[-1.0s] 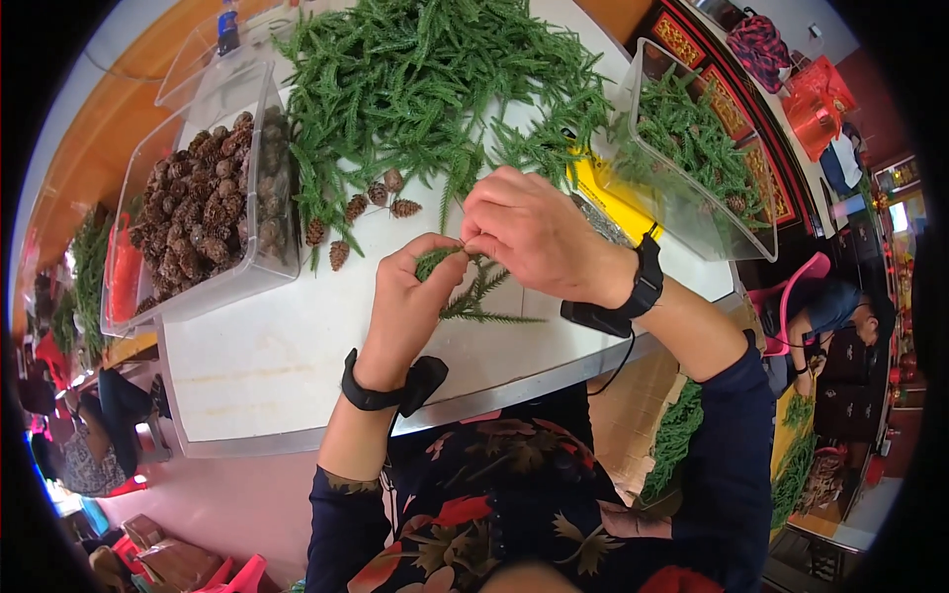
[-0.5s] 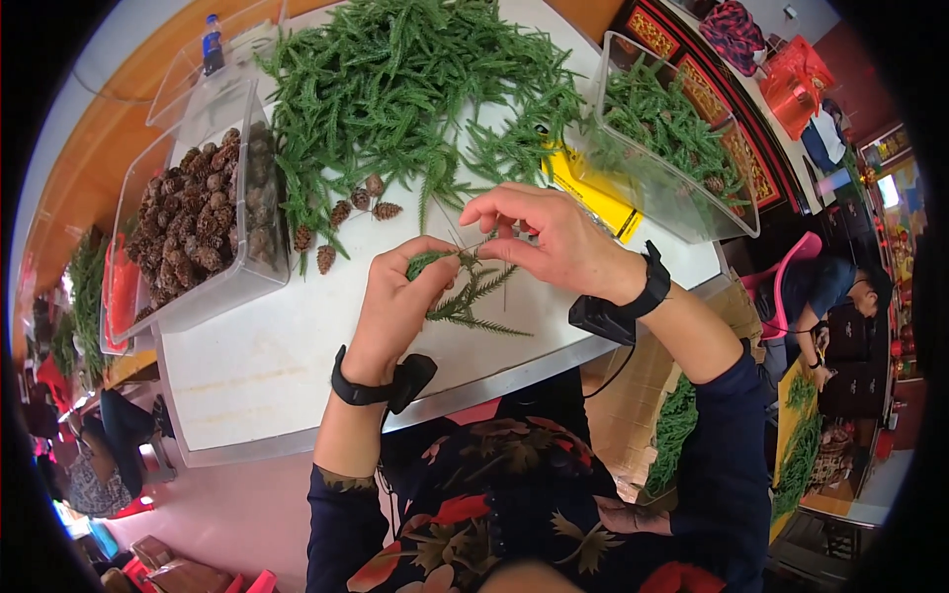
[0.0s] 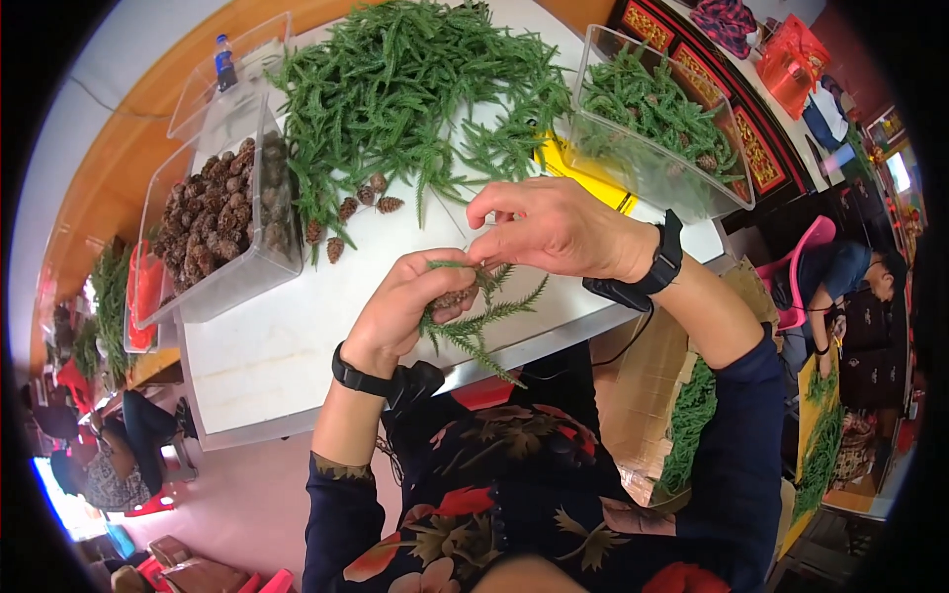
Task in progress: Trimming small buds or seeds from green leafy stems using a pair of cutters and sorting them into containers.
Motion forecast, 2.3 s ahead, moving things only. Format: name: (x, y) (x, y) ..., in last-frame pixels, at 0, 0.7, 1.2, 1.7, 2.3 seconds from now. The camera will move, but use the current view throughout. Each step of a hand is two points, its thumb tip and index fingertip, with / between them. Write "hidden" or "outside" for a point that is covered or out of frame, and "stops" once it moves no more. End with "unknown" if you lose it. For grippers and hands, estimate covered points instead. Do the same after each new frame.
green sprig with wired pine cone: (464, 301) (451, 324) (431, 322) (428, 326) (446, 352)
red-and-black handled pliers: hidden (537, 214) (526, 227) (527, 224) (476, 281)
left hand: (467, 272)/(480, 275) (446, 309)/(450, 301) (414, 303)/(421, 297) (410, 309)/(418, 303) (428, 322)/(448, 323)
right hand: (496, 260)/(477, 254) (479, 291)/(474, 266) (555, 258)/(546, 212) (544, 247)/(544, 228) (516, 264)/(477, 258)

